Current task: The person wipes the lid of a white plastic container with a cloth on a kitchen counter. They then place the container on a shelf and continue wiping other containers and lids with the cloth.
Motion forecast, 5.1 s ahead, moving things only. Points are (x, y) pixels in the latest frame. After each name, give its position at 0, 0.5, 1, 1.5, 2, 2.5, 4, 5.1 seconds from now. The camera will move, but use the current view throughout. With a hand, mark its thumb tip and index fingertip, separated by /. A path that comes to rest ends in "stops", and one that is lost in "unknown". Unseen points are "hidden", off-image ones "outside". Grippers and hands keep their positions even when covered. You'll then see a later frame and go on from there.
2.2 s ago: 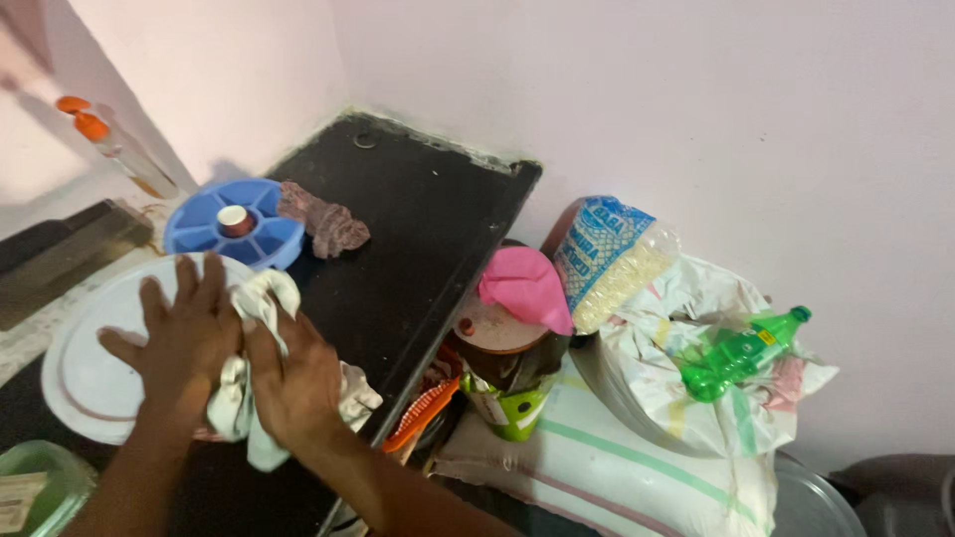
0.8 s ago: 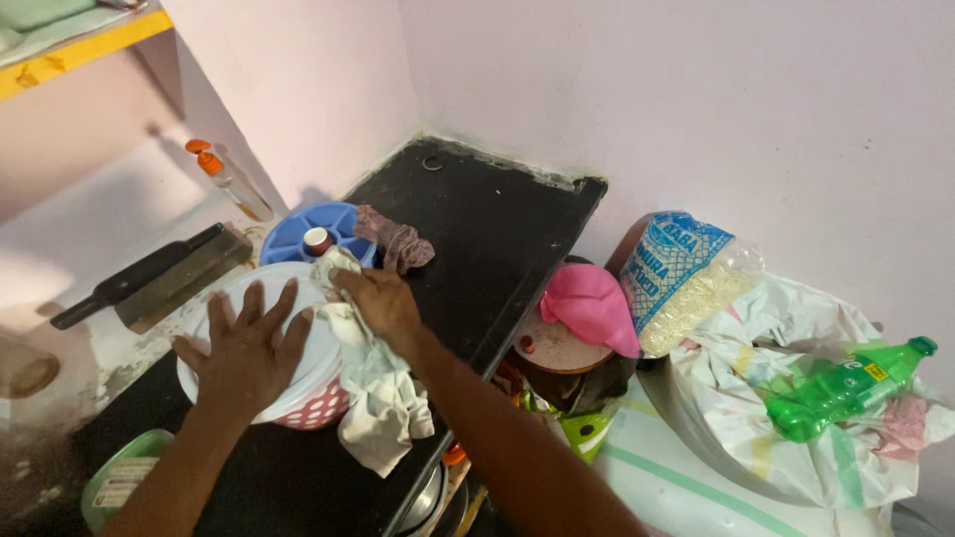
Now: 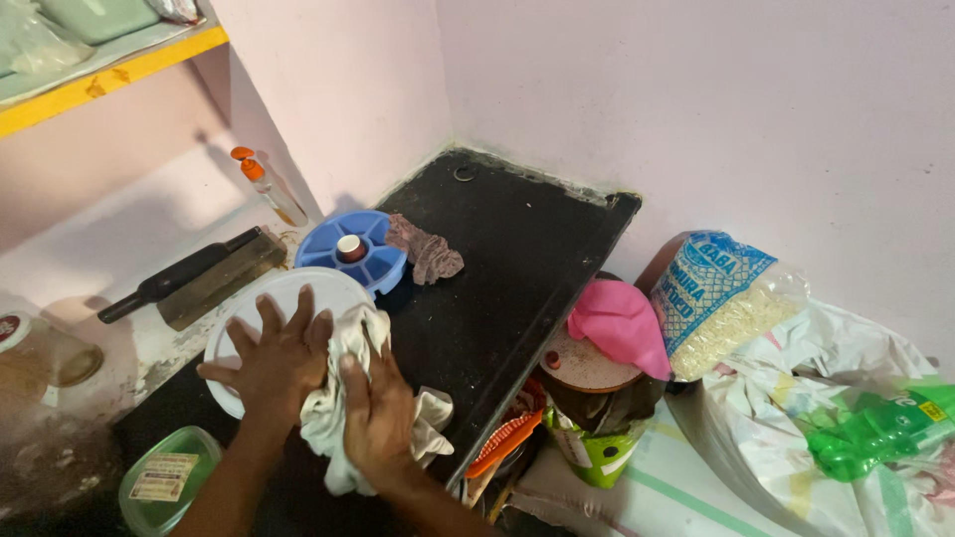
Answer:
pink patterned container with white lid: (289, 346) (290, 343) (291, 335) (297, 333) (293, 333) (293, 336) (295, 369) (309, 349)
white cloth: (351, 400) (352, 396) (355, 377) (367, 354) (355, 389) (356, 394) (368, 372) (390, 394)
left hand: (331, 324)/(306, 285) (332, 317)/(309, 278) (326, 324)/(300, 288) (337, 327)/(332, 286) (330, 320)/(317, 284) (330, 322)/(316, 285) (359, 417)/(269, 323) (357, 405)/(249, 306)
right hand: (353, 354)/(355, 331) (348, 341)/(348, 337) (355, 322)/(366, 316) (367, 320)/(359, 333) (344, 366)/(357, 326) (344, 353)/(357, 327) (303, 332)/(289, 314) (325, 393)/(311, 384)

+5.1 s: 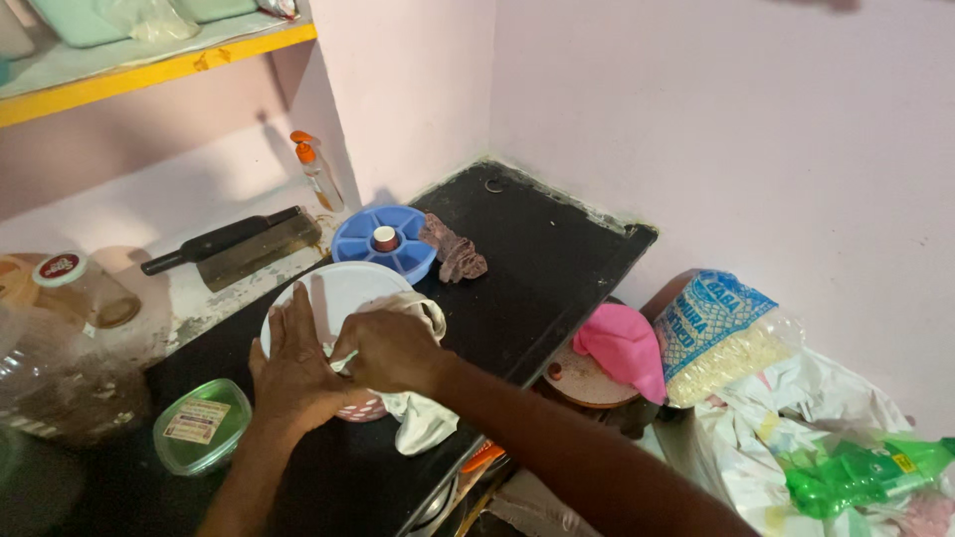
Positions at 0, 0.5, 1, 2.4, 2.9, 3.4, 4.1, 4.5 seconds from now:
pink patterned container with white lid: (343, 334) (341, 336) (337, 341) (340, 339) (324, 336) (323, 330) (323, 334) (341, 323)
white cloth: (412, 385) (422, 322) (426, 327) (429, 393) (475, 356) (426, 385) (413, 376) (429, 371)
left hand: (380, 391)/(296, 289) (384, 384)/(281, 287) (383, 391)/(270, 286) (377, 386)/(245, 291) (397, 399)/(334, 316) (409, 348)/(375, 287) (400, 354)/(371, 295) (395, 365)/(392, 302)
right hand: (354, 376)/(342, 367) (323, 361)/(311, 349) (323, 300)/(324, 297) (393, 355)/(384, 345) (531, 285)/(519, 280) (417, 349)/(405, 335) (440, 271)/(379, 291) (453, 263)/(384, 273)

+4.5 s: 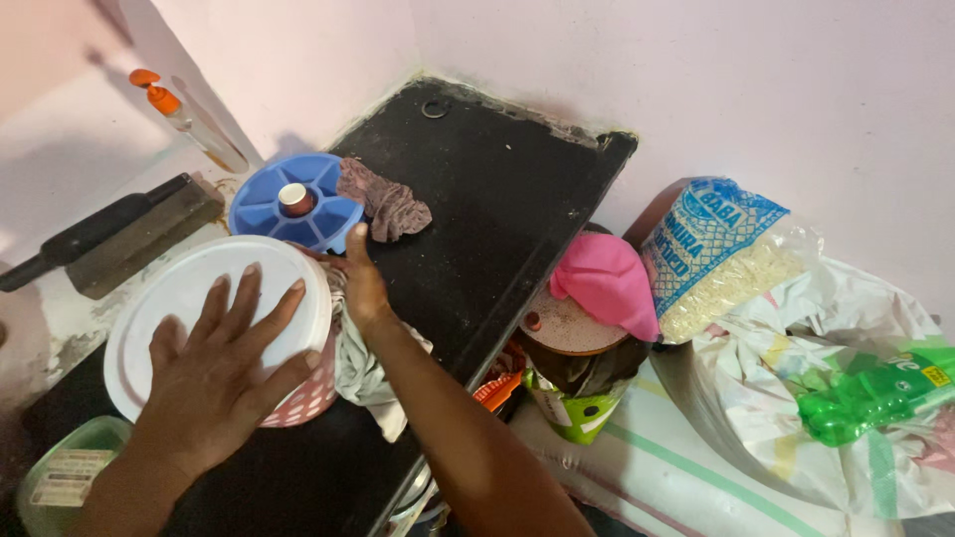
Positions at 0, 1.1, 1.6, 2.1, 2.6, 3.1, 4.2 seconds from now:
pink patterned container with white lid: (221, 331) (214, 337) (218, 342) (216, 366) (212, 358) (217, 352) (209, 341)
white cloth: (363, 362) (370, 372) (367, 366) (360, 390) (366, 385) (369, 381) (363, 387)
left hand: (308, 371)/(295, 288) (306, 392)/(299, 290) (304, 400)/(307, 295) (318, 339)/(303, 312) (321, 370)/(280, 286) (316, 395)/(292, 289) (302, 398)/(290, 283)
right hand: (369, 225)/(285, 249) (360, 257)/(324, 274) (368, 281)/(334, 274) (363, 315)/(343, 299) (320, 271)/(293, 281) (333, 270)/(304, 273) (349, 291)/(327, 299)

